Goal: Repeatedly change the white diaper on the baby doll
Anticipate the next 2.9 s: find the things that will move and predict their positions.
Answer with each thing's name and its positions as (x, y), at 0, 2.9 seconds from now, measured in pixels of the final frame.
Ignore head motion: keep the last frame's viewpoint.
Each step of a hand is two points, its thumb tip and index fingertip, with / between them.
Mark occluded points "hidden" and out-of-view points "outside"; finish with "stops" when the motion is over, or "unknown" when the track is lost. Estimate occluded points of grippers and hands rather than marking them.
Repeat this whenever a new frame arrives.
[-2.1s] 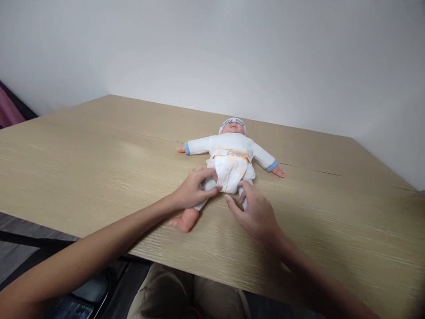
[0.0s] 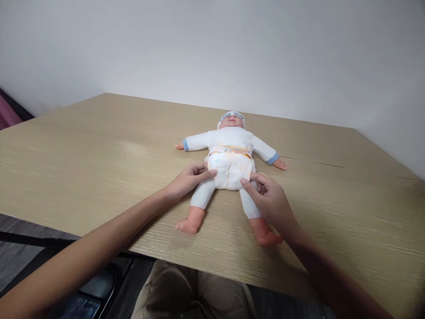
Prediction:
baby doll in white outfit: (230, 155) outside
white diaper: (230, 169) outside
left hand: (218, 171)/(216, 174) outside
right hand: (242, 178)/(244, 183) outside

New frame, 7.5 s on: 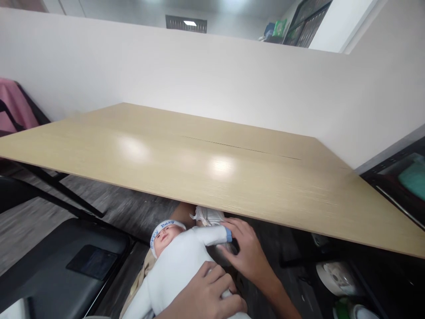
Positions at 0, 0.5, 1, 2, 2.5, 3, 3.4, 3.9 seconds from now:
baby doll in white outfit: (187, 279) (159, 286) (200, 276) (220, 179) (223, 153) (223, 143) (222, 140) (221, 137)
right hand: (224, 242)/(221, 224) (177, 259)/(178, 241) (242, 232)/(231, 211) (248, 172)/(250, 173) (242, 149)/(247, 151) (246, 147)/(250, 146) (248, 148)/(251, 139) (242, 173)/(244, 161)

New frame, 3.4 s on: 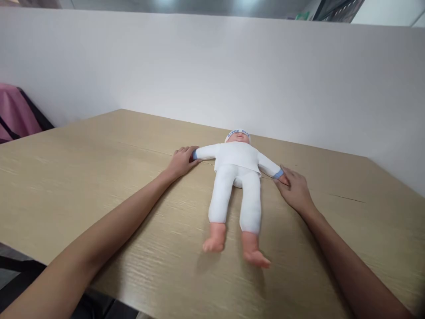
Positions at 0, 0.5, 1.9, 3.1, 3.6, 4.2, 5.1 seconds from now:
baby doll in white outfit: (236, 166) (239, 179) (239, 179) (239, 179) (239, 179) (240, 175) (250, 149)
white diaper: outside outside hidden outside outside (222, 309) (224, 208)
left hand: (200, 159)/(198, 149) (187, 204)/(186, 185) unknown
right hand: (275, 179)/(278, 165) (290, 281)/(297, 257) unknown

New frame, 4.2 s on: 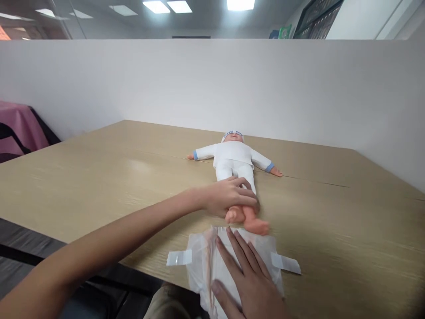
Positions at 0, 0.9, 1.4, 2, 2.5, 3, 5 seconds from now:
baby doll in white outfit: (234, 164) (239, 142) (228, 152) (231, 163) (231, 164) (231, 165) (231, 178)
white diaper: (226, 275) (224, 198) (225, 197) (225, 197) (225, 197) (225, 197) (232, 184)
left hand: (243, 215)/(255, 212) (256, 151)/(263, 140) (253, 172)/(263, 158) (209, 201)/(220, 192) (199, 206)/(217, 197) (200, 209)/(213, 201) (220, 156)/(216, 163)
right hand: (219, 278)/(216, 238) (218, 167)/(218, 157) (248, 177)/(248, 174) (260, 199)/(247, 194) (262, 211)/(241, 205) (242, 212)/(234, 201) (253, 164)/(256, 165)

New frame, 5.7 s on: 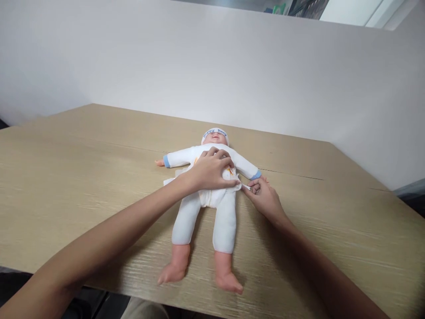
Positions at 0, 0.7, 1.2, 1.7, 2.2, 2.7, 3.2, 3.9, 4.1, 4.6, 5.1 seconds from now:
left hand: (240, 183)/(234, 170) (235, 184)/(235, 168) (235, 178)/(235, 160) (180, 171)/(178, 169) (180, 164)/(168, 174) (202, 151)/(202, 162) (197, 155)/(195, 157) (207, 201)/(195, 197) (207, 199)/(191, 203) (203, 199)/(193, 201) (202, 197)/(190, 187)
right hand: (241, 184)/(250, 188) (228, 167)/(234, 174) (232, 183)/(225, 167) (224, 175)/(220, 164) (193, 169)/(196, 166) (199, 160)/(198, 148) (210, 157)/(202, 146) (219, 204)/(219, 202) (214, 209)/(214, 206) (214, 209)/(210, 205) (221, 206)/(220, 197)

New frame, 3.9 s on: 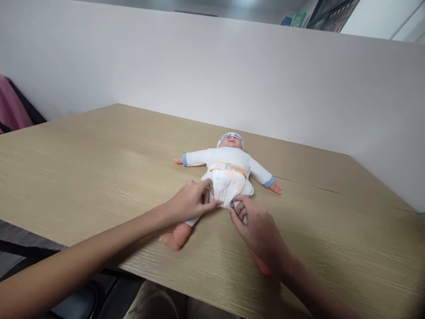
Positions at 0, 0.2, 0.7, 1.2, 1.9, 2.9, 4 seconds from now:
left hand: (222, 201)/(210, 197) (222, 200)/(207, 202) (218, 200)/(209, 200) (217, 198)/(206, 187) (219, 197)/(218, 191) (220, 194)/(219, 192) (200, 173)/(197, 161)
right hand: (233, 206)/(233, 204) (228, 210)/(228, 207) (228, 210)/(225, 206) (235, 208)/(234, 200) (227, 215)/(227, 206) (236, 202)/(241, 201) (260, 197)/(264, 183)

